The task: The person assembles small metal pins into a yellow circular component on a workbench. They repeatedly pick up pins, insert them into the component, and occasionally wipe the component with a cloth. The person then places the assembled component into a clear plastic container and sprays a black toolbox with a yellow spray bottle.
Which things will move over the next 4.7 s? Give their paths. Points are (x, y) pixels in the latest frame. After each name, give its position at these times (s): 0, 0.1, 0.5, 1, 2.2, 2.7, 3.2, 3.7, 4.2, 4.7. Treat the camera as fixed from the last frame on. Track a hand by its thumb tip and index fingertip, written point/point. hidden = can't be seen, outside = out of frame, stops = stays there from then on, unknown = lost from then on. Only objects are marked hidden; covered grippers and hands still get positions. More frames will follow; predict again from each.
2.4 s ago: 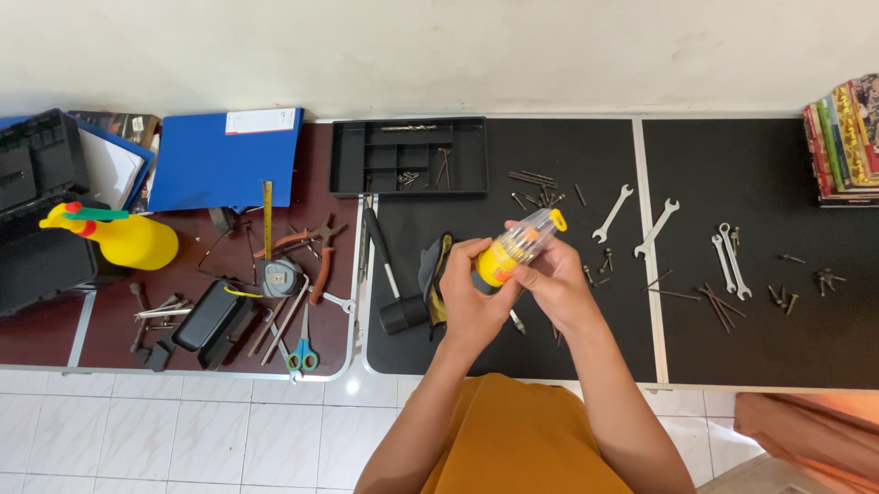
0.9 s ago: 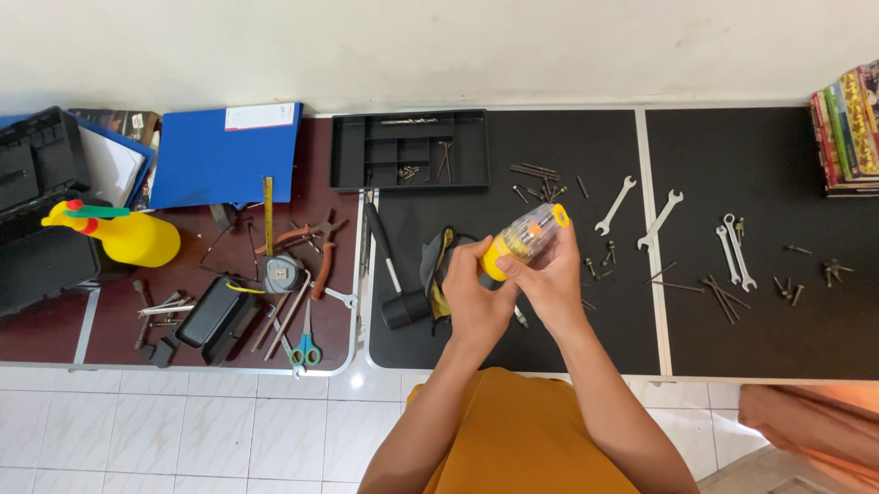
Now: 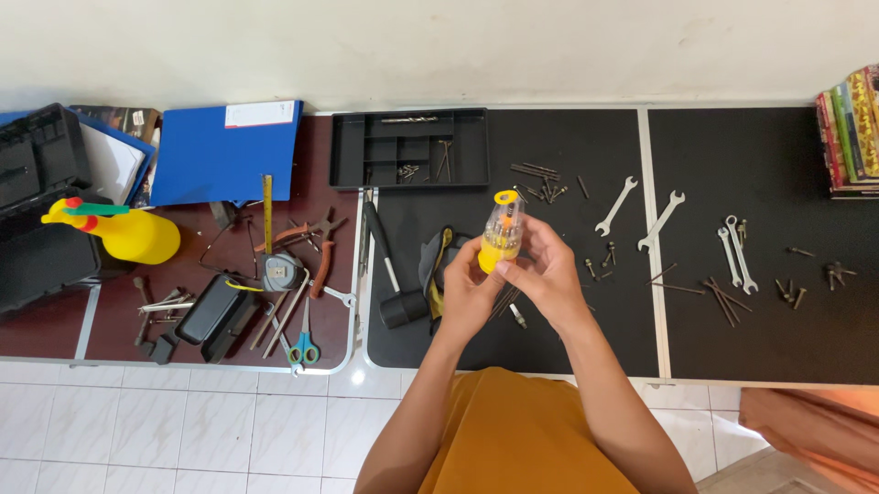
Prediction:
grey and olive-yellow cloth: (434, 273) (434, 273) (434, 273) (434, 273) (462, 266) (457, 264) (411, 290) (347, 388) (159, 487) outside
left hand: (509, 263)/(502, 238) (508, 263)/(501, 239) (502, 262)/(499, 243) (505, 259)/(496, 229) (473, 291)/(468, 263) (450, 252)/(441, 250) (399, 282)/(406, 278) (343, 386)/(341, 383) outside outside
right hand: (499, 265)/(510, 217) (502, 263)/(509, 216) (509, 251)/(508, 219) (503, 255)/(512, 218) (500, 263)/(512, 235) (473, 294)/(494, 270) (439, 323)/(446, 305) (370, 388)/(366, 373) (193, 458)/(191, 443) (62, 459)/(54, 446)

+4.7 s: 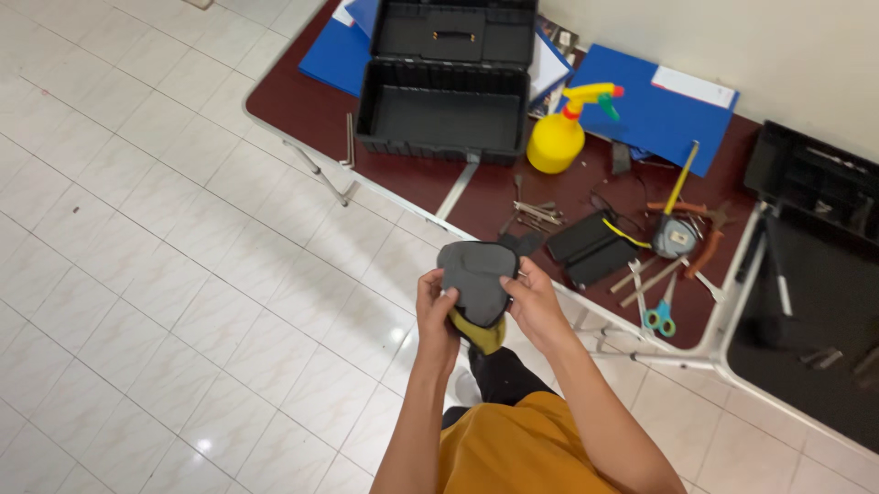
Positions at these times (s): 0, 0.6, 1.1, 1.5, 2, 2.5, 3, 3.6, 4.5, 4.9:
grey and olive-yellow cloth: (478, 287) (455, 111) (471, 37) (448, 17) outside (547, 56) (588, 144) (557, 167) stops
yellow spray bottle: (560, 133) (560, 133) (560, 133) (560, 133) (560, 133) (560, 133) (582, 126) (578, 115) (452, 115) (396, 152)
left hand: (452, 289)/(445, 269) (441, 116)/(441, 93) (448, 64)/(455, 8) (436, 46)/(424, 41) (474, 37)/(469, 26) (533, 94)/(536, 74) (571, 137)/(586, 97) (592, 109)/(590, 93) (494, 72)/(495, 30) (428, 122)/(439, 85)
right hand: (505, 279)/(500, 263) (479, 111)/(469, 104) (489, 42)/(481, 45) (504, 36)/(504, 34) (483, 21)/(477, 31) (553, 114)/(564, 89) (573, 176)/(603, 150) (557, 134)/(596, 106) (458, 99)/(465, 86) (419, 159)/(418, 156)

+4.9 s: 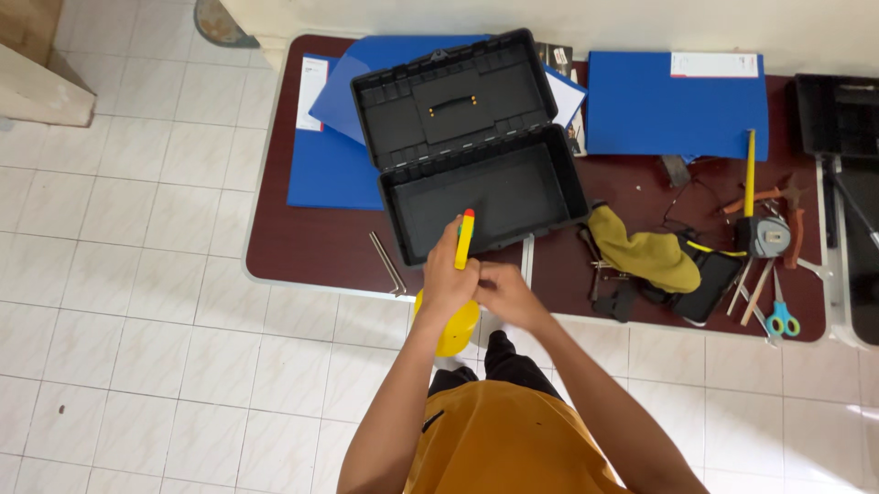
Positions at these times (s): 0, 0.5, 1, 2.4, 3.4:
yellow spray bottle: (449, 305) (423, 337) (401, 340) (441, 317) (609, 177)
left hand: (469, 259)/(461, 214) (454, 288)/(450, 262) (425, 282)/(422, 256) (474, 271)/(474, 240) (628, 167)/(655, 121)
right hand: (467, 290)/(463, 284) (516, 223)/(520, 212) (493, 216)/(497, 207) (538, 203)/(536, 199) (600, 203)/(634, 157)

